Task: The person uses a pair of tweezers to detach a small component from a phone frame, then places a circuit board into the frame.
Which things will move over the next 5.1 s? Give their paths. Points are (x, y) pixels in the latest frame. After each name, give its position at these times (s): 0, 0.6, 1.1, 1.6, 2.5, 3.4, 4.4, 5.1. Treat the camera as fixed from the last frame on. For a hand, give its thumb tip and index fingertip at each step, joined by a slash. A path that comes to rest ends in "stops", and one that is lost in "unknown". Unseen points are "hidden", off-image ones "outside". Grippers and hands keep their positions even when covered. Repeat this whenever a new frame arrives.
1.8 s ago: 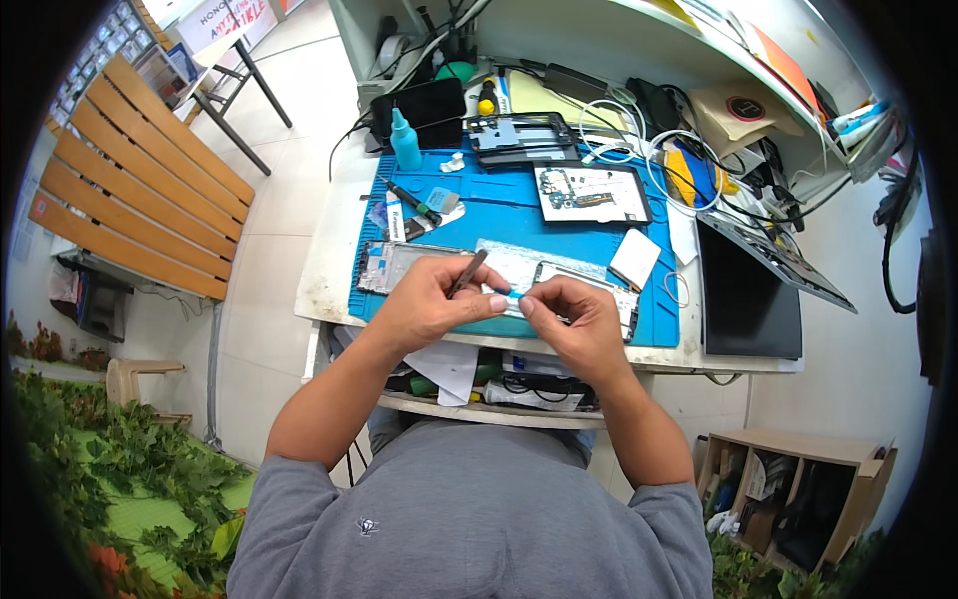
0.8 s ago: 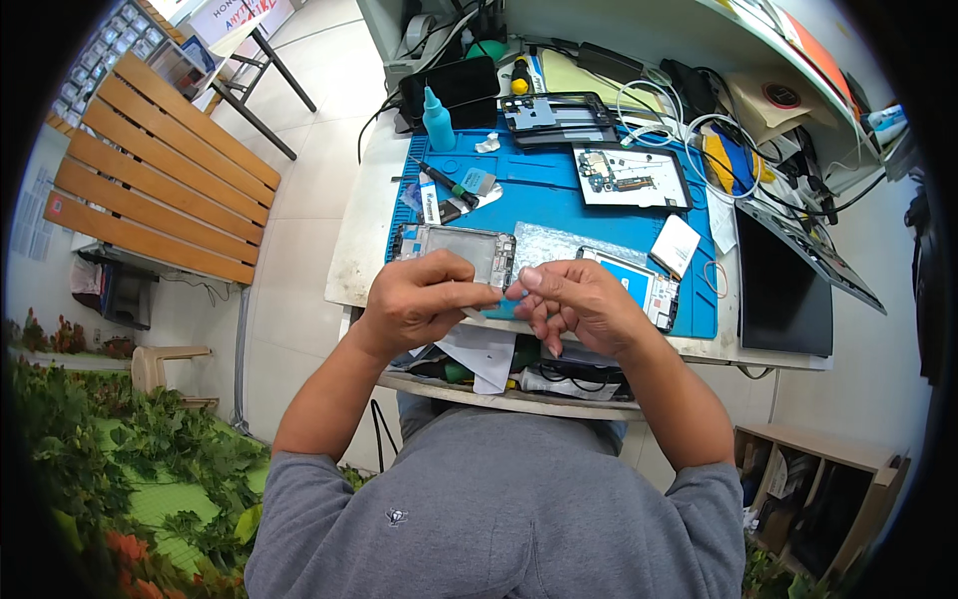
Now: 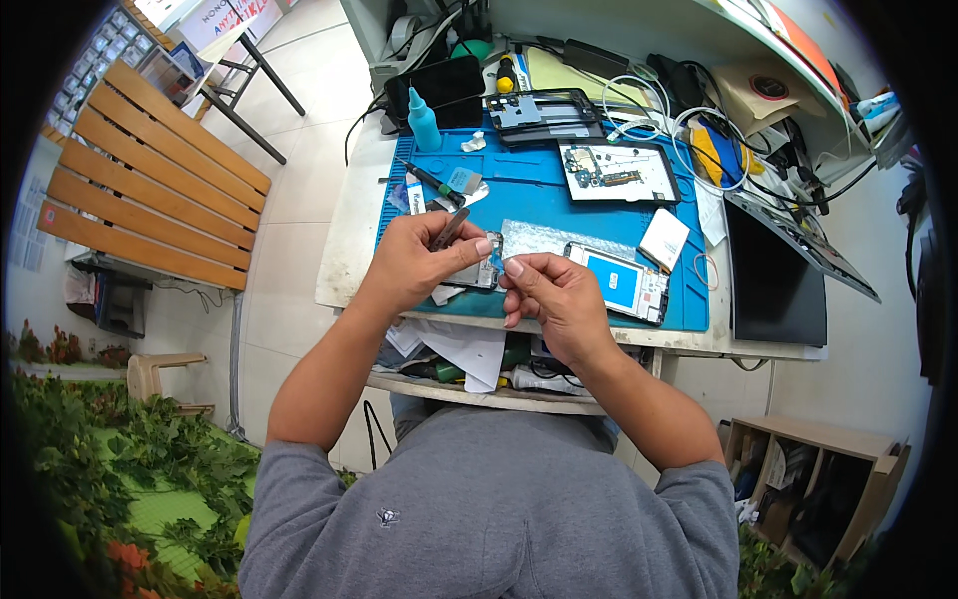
metal tweezers: (449, 229) (478, 209) (489, 214) (491, 212) (497, 223) (496, 223) (486, 240) (385, 235)
left hand: (485, 250)/(476, 249) (493, 244)/(482, 236) (496, 251)/(486, 240) (495, 248)/(487, 239) (492, 248)/(484, 239) (489, 249)/(485, 237) (465, 243)/(480, 240) (391, 244)/(412, 228)
right hand: (512, 262)/(501, 268) (502, 328)/(503, 295) (505, 322)/(506, 285) (505, 321)/(507, 279) (488, 325)/(501, 276) (482, 327)/(500, 276) (488, 331)/(503, 287) (492, 319)/(493, 257)

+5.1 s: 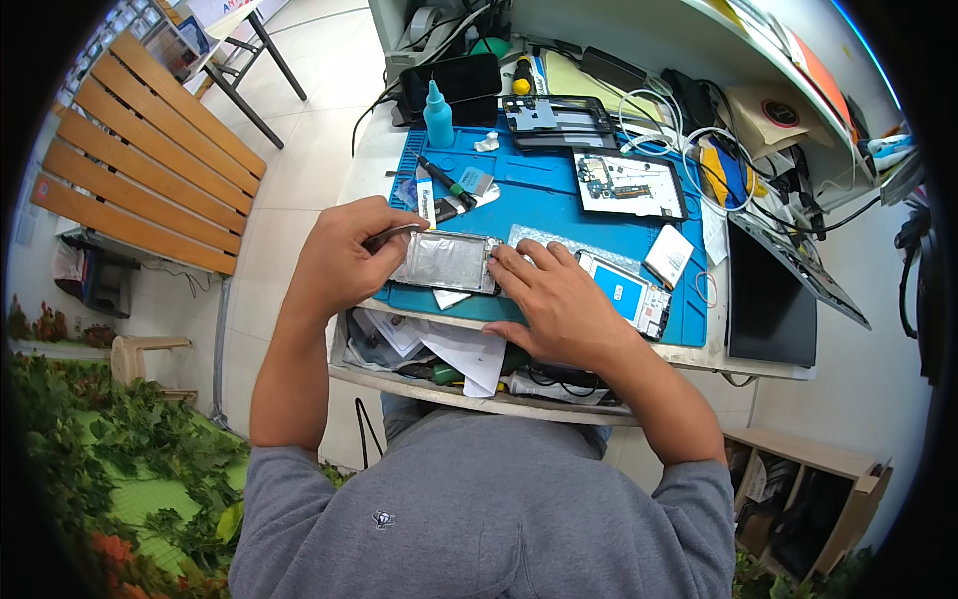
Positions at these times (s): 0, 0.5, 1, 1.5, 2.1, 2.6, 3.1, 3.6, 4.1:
metal tweezers: (392, 232) (351, 260) (349, 262) (363, 218) (376, 174) (375, 178) (368, 192) (388, 205) (409, 215)
gray metal phone frame: (440, 261) (440, 261) (439, 262) (471, 228) (485, 224) (482, 224) (607, 171) (659, 78) (580, 65)
small blue adhesive strip: (494, 262) (494, 263) (506, 262) (536, 259) (523, 271) (521, 274) (625, 233) (663, 105) (616, 80)
left hand: (397, 241)/(421, 227) (371, 268)/(367, 248) (368, 264)/(364, 251) (396, 217)/(403, 215) (413, 171)/(415, 179) (409, 174)/(415, 181) (394, 178)/(412, 181) (417, 190)/(428, 196) (439, 206)/(447, 208)
right hand: (494, 323)/(499, 261) (517, 289)/(527, 217) (502, 299)/(491, 215) (517, 292)/(556, 208) (547, 251)/(529, 253) (553, 252)/(534, 257) (655, 215)/(638, 215) (680, 101)/(674, 108) (616, 59)/(614, 69)

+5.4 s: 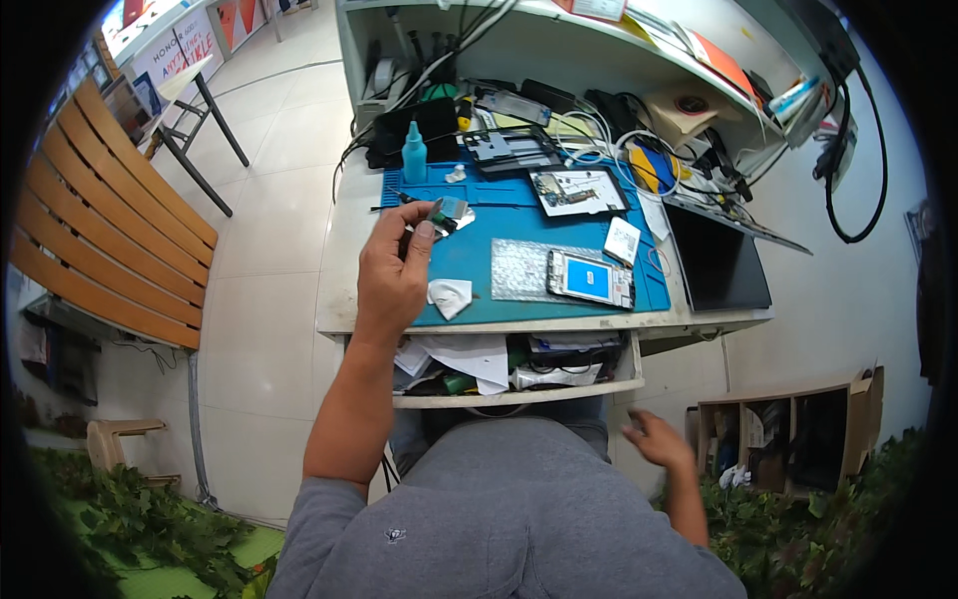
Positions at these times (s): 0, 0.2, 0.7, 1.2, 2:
metal tweezers: (409, 235) (454, 243) (437, 267) stops
left hand: (433, 224)/(440, 212) (451, 246)/(453, 233) (249, 388)/(240, 383) (414, 440)/(376, 411) (395, 443)/(376, 424)
right hand: (622, 422)/(632, 406) (572, 406)/(599, 375) (561, 432)/(565, 400) (550, 423)/(555, 397) (547, 416)/(553, 398)

